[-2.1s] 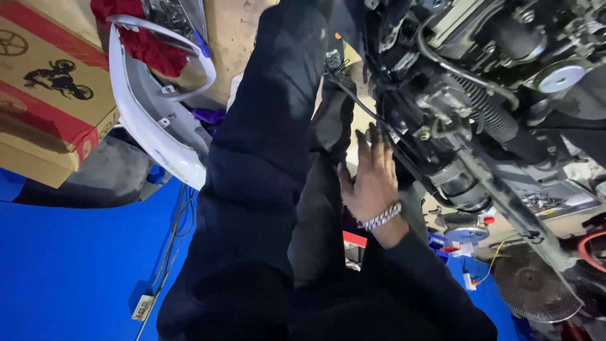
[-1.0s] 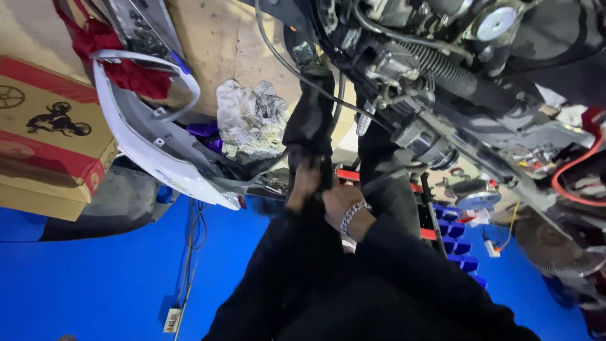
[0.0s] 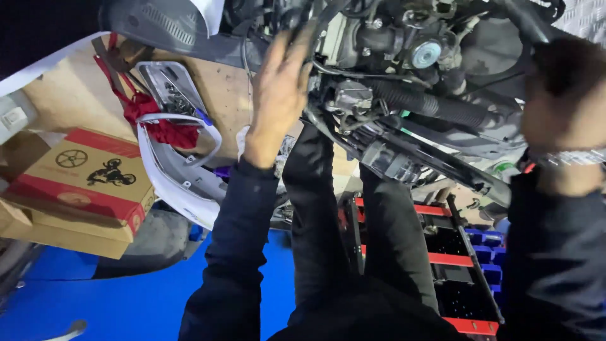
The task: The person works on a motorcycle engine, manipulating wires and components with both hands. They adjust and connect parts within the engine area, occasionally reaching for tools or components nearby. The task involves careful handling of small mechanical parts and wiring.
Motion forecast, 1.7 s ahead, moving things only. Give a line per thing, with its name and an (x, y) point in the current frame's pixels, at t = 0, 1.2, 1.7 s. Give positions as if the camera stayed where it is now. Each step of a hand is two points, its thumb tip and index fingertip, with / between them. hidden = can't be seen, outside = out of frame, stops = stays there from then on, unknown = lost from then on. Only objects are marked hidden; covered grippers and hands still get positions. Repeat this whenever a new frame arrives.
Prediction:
long black rubber hose: (327, 14) outside outside
left hand: (307, 64)/(308, 31) (493, 5)/outside outside
right hand: (530, 62)/(547, 49) (506, 70)/(502, 55) (480, 40)/(486, 47)

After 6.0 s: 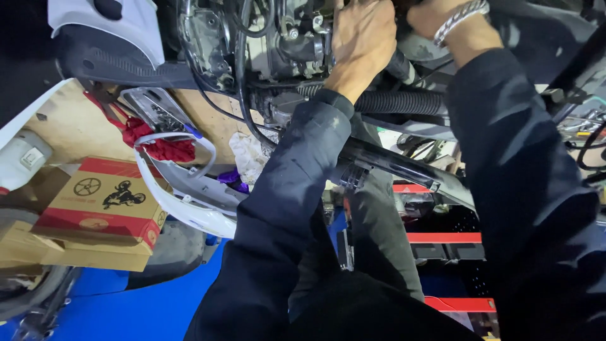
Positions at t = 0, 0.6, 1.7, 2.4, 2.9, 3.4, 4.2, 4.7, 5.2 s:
long black rubber hose: (241, 33) (246, 33) (247, 80) (245, 86) (236, 85) (229, 83) (200, 27) (237, 15) (231, 42)
left hand: (383, 23)/(383, 31) (387, 23)/(386, 20) (255, 124)/(245, 118) (232, 117)/(225, 113) (237, 105)/(235, 110) (232, 87)/(201, 76) (210, 37)/(176, 21) outside outside
right hand: (412, 7)/(413, 4) (420, 18)/(417, 11) (401, 19)/outside (411, 15)/outside (404, 13)/(421, 8) (412, 10)/outside outside outside outside

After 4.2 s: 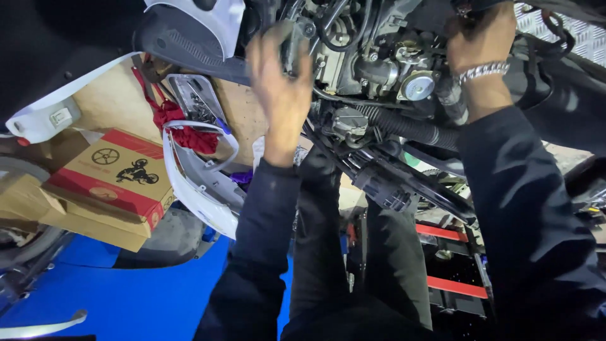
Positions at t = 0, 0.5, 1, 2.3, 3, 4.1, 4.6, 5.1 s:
long black rubber hose: (294, 33) (327, 30) (304, 53) (294, 38) (309, 23) (315, 37) (322, 18) (325, 19)
left hand: (307, 43)/(284, 23) (362, 11)/outside outside outside (325, 41)/(322, 31) (266, 34)/(267, 23) (275, 18)/(288, 11) (293, 1)/outside
right hand: (455, 5)/outside (454, 19)/(473, 20) (455, 13)/outside outside (345, 41)/(357, 8) (337, 28)/outside (342, 26)/(350, 26) (345, 17)/(351, 13)

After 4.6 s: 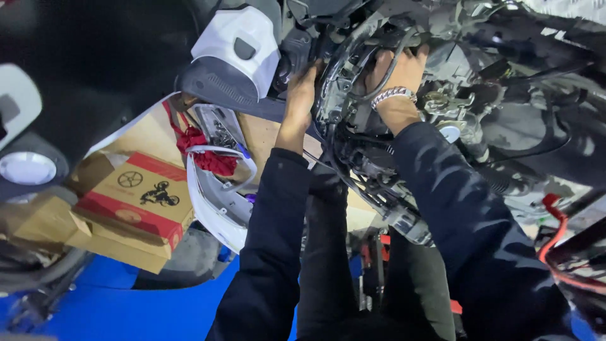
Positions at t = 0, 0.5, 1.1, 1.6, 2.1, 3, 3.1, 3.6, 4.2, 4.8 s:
long black rubber hose: (355, 66) (357, 66) (362, 62) (365, 53) (357, 64) (360, 60) (365, 58) (365, 52) (360, 54) (371, 51)
left hand: (313, 67)/(323, 60) (331, 55)/(334, 49) (374, 58)/(360, 45) (338, 29)/(345, 43) (347, 59)/(349, 54) (376, 59)/(368, 65) (375, 61)/(369, 68) (366, 43)/(363, 50) (357, 31)/(362, 37) (304, 40)/(312, 45)
right hand: (373, 72)/(380, 72) (375, 64)/(381, 60) (375, 58)/(389, 40) (376, 73)/(392, 80) (376, 76)/(394, 63) (379, 61)/(389, 57) (376, 63)/(390, 52) (377, 53)/(392, 39) (375, 52)/(395, 45) (362, 83)/(368, 88)

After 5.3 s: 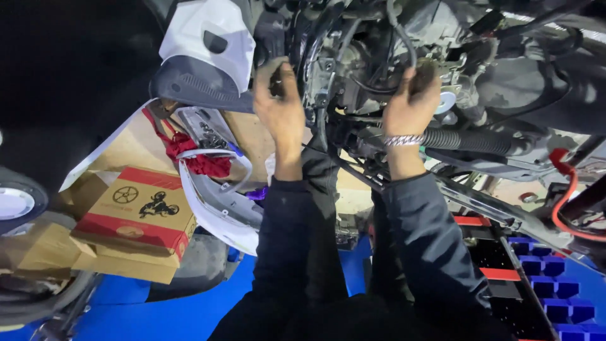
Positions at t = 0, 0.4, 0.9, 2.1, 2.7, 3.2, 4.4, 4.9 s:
long black rubber hose: (348, 38) (346, 37) (342, 44) (345, 45) (342, 50) (339, 55) (343, 22) (343, 23)
left hand: (285, 67)/(285, 62) (330, 89)/(333, 60) (345, 83)/(320, 56) (332, 86)/(311, 72) (337, 94)/(311, 62) (333, 91)/(324, 70) (339, 60)/(305, 34) (335, 32)/(317, 16)
right hand: (411, 68)/(411, 66) (388, 69)/(393, 71) (357, 88)/(372, 73) (369, 83)/(402, 70) (386, 89)/(390, 82) (347, 43)/(352, 40) (329, 34)/(335, 34) (341, 38)/(340, 38)

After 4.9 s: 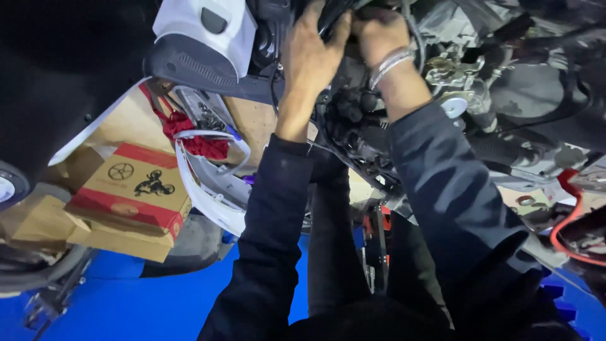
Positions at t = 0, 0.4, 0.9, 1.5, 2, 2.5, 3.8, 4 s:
long black rubber hose: (358, 8) (357, 7) (349, 19) outside (464, 1) (381, 8) (425, 14) (436, 16)
left hand: (349, 17)/outside (381, 25)/(348, 2) (505, 116)/(492, 115) (494, 75)/(501, 79) (492, 71)/(513, 95) (507, 67)/(510, 79) (554, 63)/(489, 39) (555, 63)/(519, 62)
right hand: (354, 24)/(353, 24) (511, 59)/(524, 54) (488, 56)/(498, 49) (503, 55)/(524, 55) (516, 82)/(520, 73) (515, 60)/(530, 56) (488, 73)/(486, 66) (514, 69)/(504, 70)

